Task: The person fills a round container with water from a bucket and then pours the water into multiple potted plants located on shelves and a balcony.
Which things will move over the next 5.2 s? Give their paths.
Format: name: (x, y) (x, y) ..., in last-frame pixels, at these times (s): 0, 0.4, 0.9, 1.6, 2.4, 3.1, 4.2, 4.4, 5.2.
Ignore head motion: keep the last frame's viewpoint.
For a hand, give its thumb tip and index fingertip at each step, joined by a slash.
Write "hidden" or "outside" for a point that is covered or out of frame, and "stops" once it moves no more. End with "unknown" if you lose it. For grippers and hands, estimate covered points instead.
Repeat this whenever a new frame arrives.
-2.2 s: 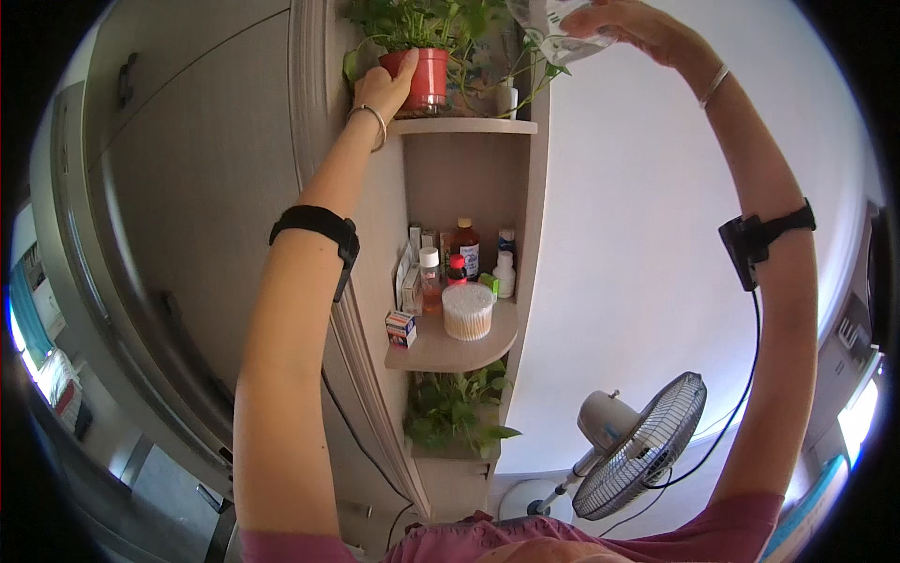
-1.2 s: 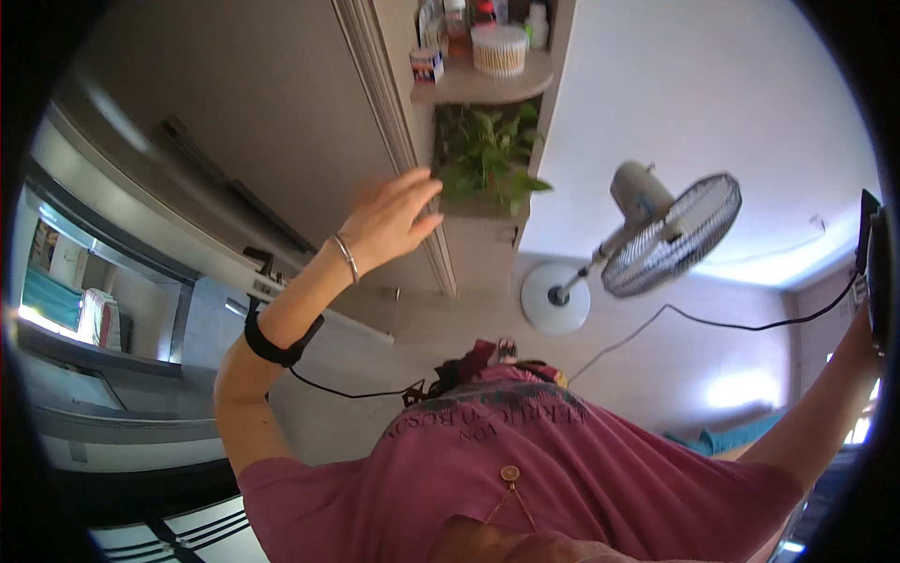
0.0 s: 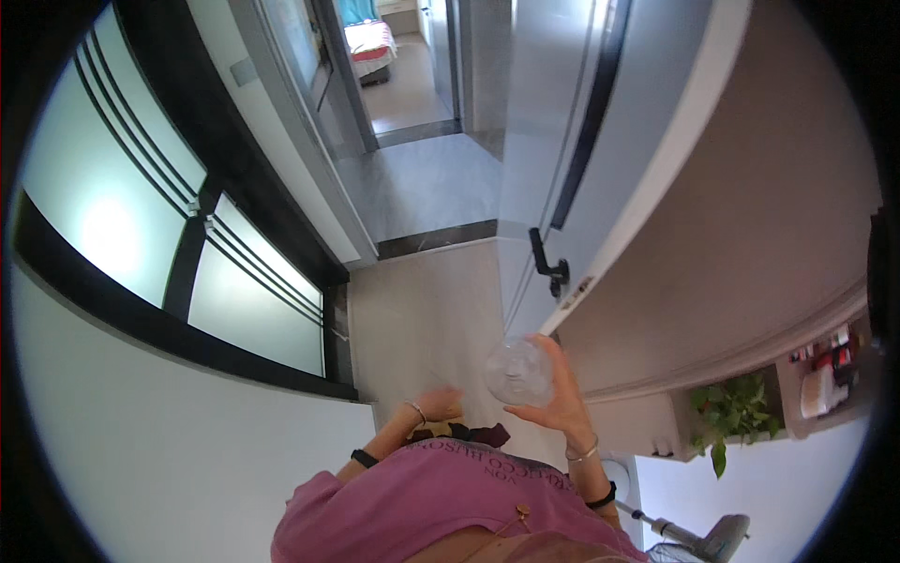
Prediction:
clear round plastic bottle: (517, 372) (416, 238) (448, 138) (404, 57) (429, 20) (374, 6) (320, 1) (317, 4) (314, 6)
leafy pothos in red pot: hidden hidden hidden hidden outside outside (315, 6) stops
left hand: (460, 409)/(459, 396) (384, 352)/(381, 336) (389, 247)/(394, 235) (371, 167)/(369, 167) (380, 43)/(380, 39) (366, 35)/(364, 31) (319, 15)/(305, 20) (318, 15)/(304, 21) (322, 15)/(309, 16)
right hand: (508, 403)/(537, 332) (410, 266)/(426, 210) (434, 155)/(461, 124) (403, 65)/(411, 47) (426, 27)/(435, 12) (376, 11)/outside (325, 3)/outside (322, 5)/outside (317, 2)/(308, 2)

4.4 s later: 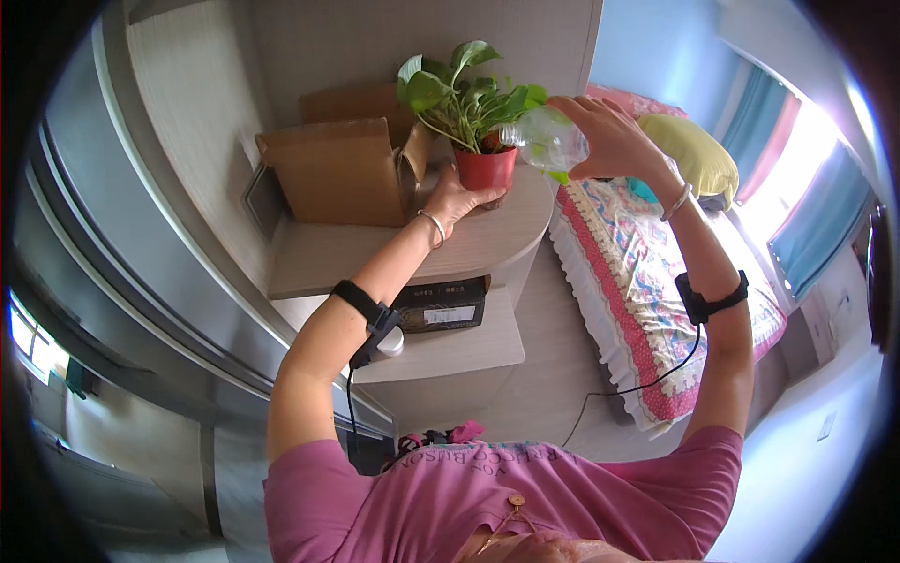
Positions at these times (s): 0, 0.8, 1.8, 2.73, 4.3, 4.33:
clear round plastic bottle: (548, 139) (531, 133) (542, 128) (615, 313) (143, 480) (137, 477)
leafy pothos in red pot: (481, 141) (480, 157) (493, 162) (485, 163) hidden hidden
left hand: (508, 191)/(472, 160) (508, 211)/(480, 161) (469, 182)/(467, 168) (380, 418)/(375, 396) outside outside
right hand: (576, 162)/(551, 95) (574, 130)/(518, 94) (575, 128)/(526, 84) (598, 357)/(619, 289) (168, 506)/(128, 473) (161, 504)/(124, 470)

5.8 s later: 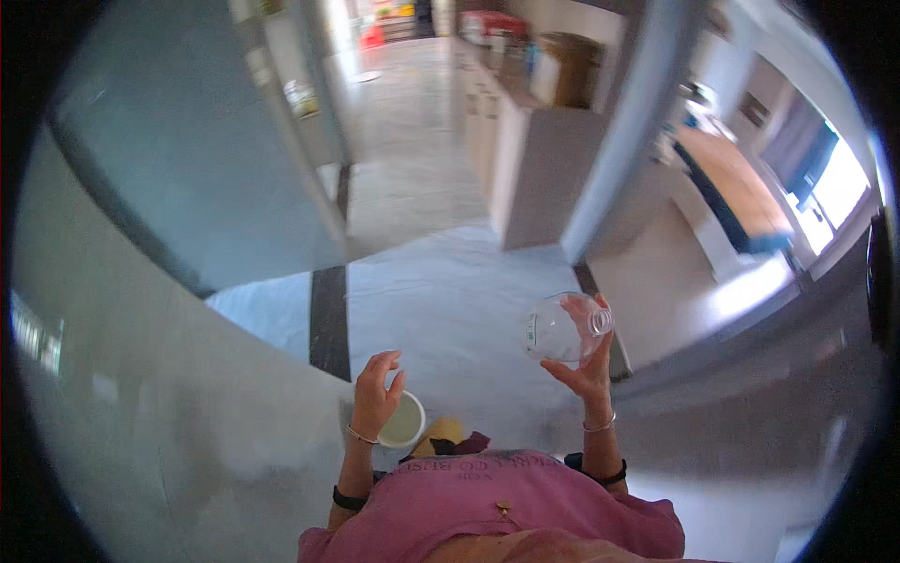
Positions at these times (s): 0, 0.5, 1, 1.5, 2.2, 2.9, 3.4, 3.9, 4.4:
clear round plastic bottle: (565, 328) (446, 132) (453, 69) (401, 39) (416, 25) (423, 15) (414, 7) (432, 5) outside
left hand: (398, 368)/(395, 349) (340, 223)/(335, 214) (362, 122)/(360, 116) (333, 104)/(330, 102) (366, 56)/(365, 54) (385, 34)/(385, 31) (371, 33)/(370, 32) (393, 20)/(393, 19) (403, 16)/(404, 15)
right hand: (537, 354)/(591, 288) (437, 155)/(461, 111) (443, 78)/(464, 60) (396, 46)/(407, 30) (410, 30)/(419, 22) (418, 19)/(428, 11) (412, 10)/(420, 3) (429, 7)/(437, 1) (438, 1)/outside

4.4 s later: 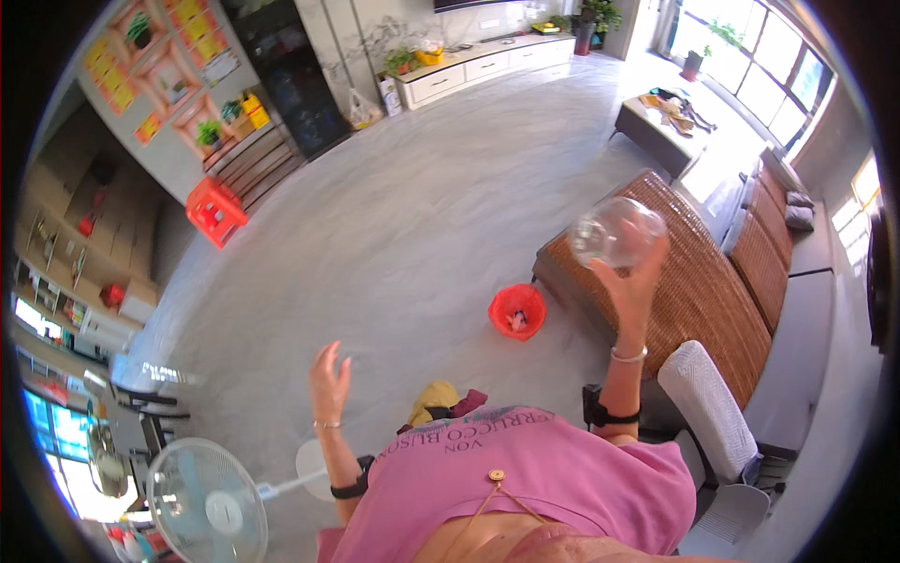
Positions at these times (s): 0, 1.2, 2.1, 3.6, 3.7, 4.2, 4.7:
clear round plastic bottle: (616, 235) (570, 34) (638, 33) (679, 25) (681, 26) (694, 32) (686, 26)
left hand: (348, 356)/(339, 338) (459, 75)/(457, 71) (526, 79)/(522, 81) (590, 56)/(587, 58) (603, 52)/(600, 54) (630, 48)/(628, 49) (626, 52)/(624, 53)
right hand: (596, 257)/(653, 218) (563, 40)/(586, 28) (630, 34)/(648, 32) (676, 26)/(685, 24) (679, 27)/(687, 25) (690, 32)/(699, 32) (684, 27)/(691, 26)

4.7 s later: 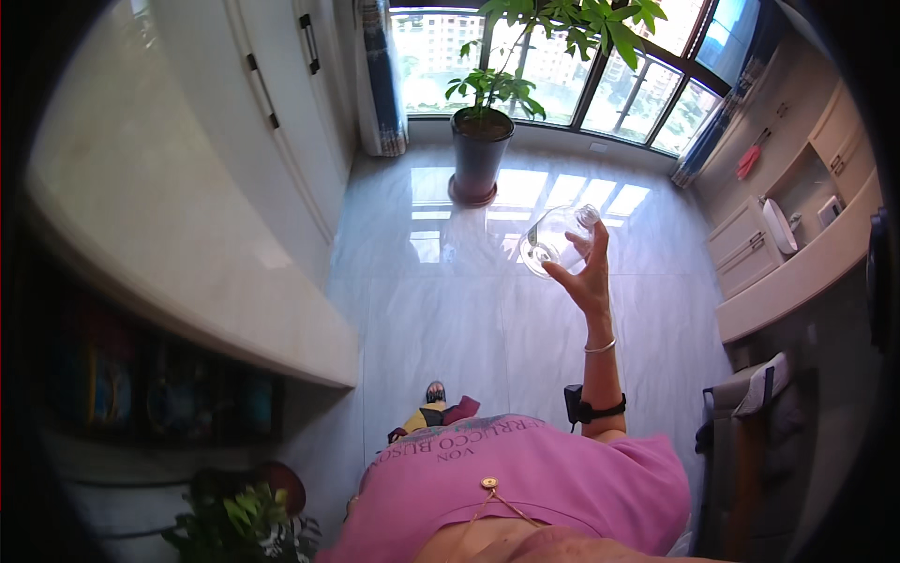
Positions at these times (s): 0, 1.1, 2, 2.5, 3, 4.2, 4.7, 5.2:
clear round plastic bottle: (558, 241) (432, 74) (450, 102) (477, 131) (486, 154) hidden hidden hidden
left hand: (368, 487)/(366, 487) (341, 279)/(337, 283) (372, 150)/(372, 150) (375, 146)/(377, 146) (367, 150)/(368, 151) (385, 147)/(386, 148) stops
right hand: (544, 262)/(593, 211) (428, 79)/(448, 65) (444, 99)/(463, 103) (471, 128)/(486, 133) (481, 152)/(492, 155) (476, 170)/(493, 171) stops

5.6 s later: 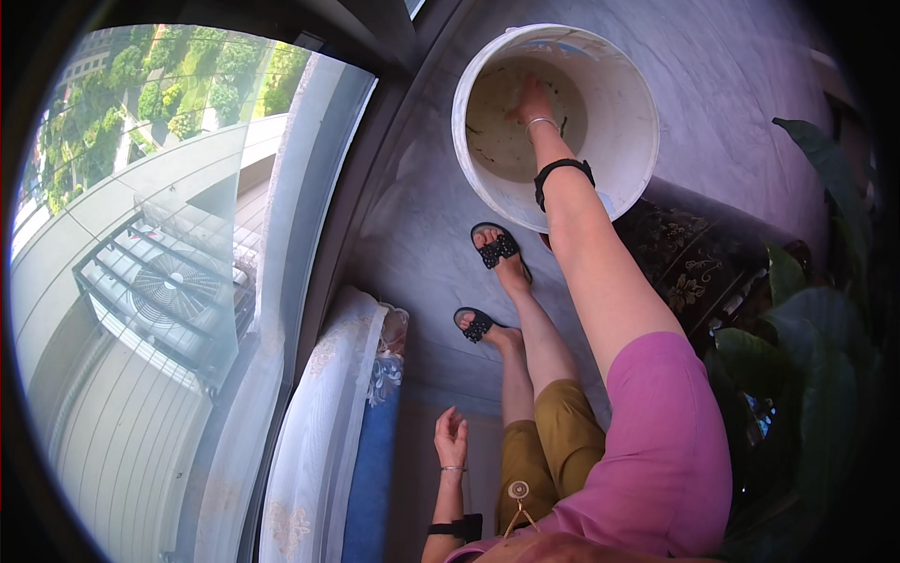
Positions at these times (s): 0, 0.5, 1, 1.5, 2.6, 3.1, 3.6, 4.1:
clear round plastic bottle: hidden hidden hidden hidden hidden (524, 78) (544, 116) (588, 540)
left hand: (463, 420)/(454, 406) (464, 420)/(455, 406) (466, 419)/(457, 405) (468, 420)/(458, 406) (472, 416)/(461, 402) (461, 416)/(450, 402) (439, 431)/(426, 418) (398, 440)/(381, 421)
right hand: (505, 113)/(528, 73) (504, 112)/(527, 73) (505, 112)/(530, 73) (505, 111)/(529, 71) (505, 111)/(530, 71) (507, 96)/(539, 57) (511, 126)/(580, 92) (511, 524)/(734, 510)

